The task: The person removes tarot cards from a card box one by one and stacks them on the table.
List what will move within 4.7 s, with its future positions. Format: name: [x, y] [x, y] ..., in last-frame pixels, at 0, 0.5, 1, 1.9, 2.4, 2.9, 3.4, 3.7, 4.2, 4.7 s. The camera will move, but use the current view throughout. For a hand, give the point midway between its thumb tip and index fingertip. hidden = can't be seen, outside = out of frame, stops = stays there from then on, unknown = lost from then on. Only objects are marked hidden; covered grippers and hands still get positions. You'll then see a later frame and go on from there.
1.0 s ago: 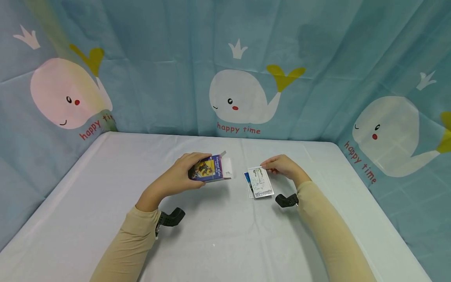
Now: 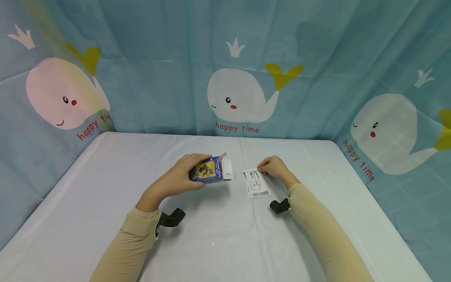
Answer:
right hand: [254, 170] [254, 170] [255, 169] [255, 171] [254, 171] [251, 171] [252, 174] [253, 180] [250, 184] [252, 177]

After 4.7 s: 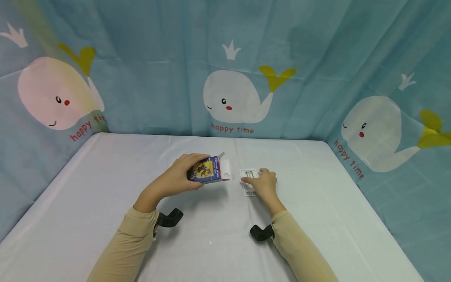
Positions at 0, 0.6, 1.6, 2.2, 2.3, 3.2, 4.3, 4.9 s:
right hand: [247, 176] [245, 176] [255, 165] [241, 162] [237, 162] [220, 169] [224, 171] [229, 172]

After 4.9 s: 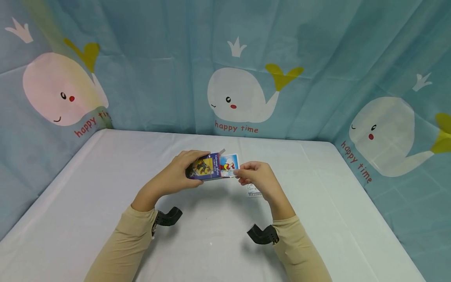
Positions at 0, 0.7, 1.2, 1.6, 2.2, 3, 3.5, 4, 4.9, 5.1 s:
tarot card with red-clad figure and blue sky: [225, 166] [230, 161] [235, 157] [252, 145] [258, 149] [258, 166] [258, 170] [261, 172] [258, 180] [257, 181]
right hand: [232, 173] [243, 166] [251, 160] [266, 152] [271, 151] [267, 154] [264, 156] [263, 159] [257, 166] [256, 167]

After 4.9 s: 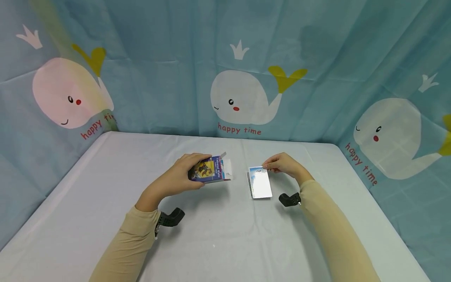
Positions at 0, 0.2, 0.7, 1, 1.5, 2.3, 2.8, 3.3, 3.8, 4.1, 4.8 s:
tarot card with red-clad figure and blue sky: [260, 182] [259, 183] [257, 183] [256, 183] [257, 184] [253, 188] stops
right hand: [260, 168] [259, 169] [256, 170] [256, 171] [256, 172] [256, 167] [249, 164] [239, 166] [230, 171] [227, 171] [224, 174]

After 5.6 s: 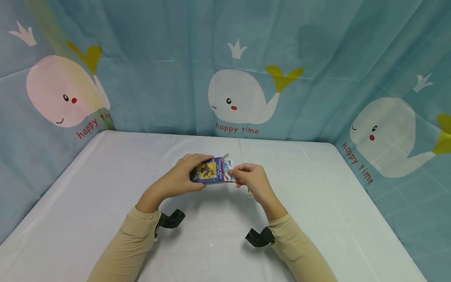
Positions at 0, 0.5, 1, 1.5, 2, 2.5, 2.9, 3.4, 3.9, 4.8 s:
purple tarot card box: [207, 171] [204, 169] [202, 167] [201, 166] stops
tarot card with knight on white horse: [228, 170] [226, 168] [225, 165] [226, 164] [228, 160] [230, 159] [232, 158] [236, 156] [240, 154] [255, 154]
right hand: [226, 173] [232, 169] [232, 169] [233, 170] [240, 165] [243, 163] [245, 162] [250, 159] [255, 155] [269, 151]

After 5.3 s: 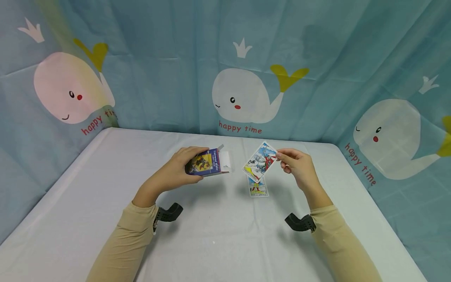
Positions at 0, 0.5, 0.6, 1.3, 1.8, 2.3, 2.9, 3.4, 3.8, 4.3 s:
tarot card with knight on white horse: [261, 162] [260, 165] [259, 167] [259, 170] [262, 176] [260, 179] [258, 182] stops
right hand: [273, 154] [270, 155] [269, 155] [266, 157] [265, 162] [262, 165] [259, 171] [257, 171] [257, 171] [259, 167]

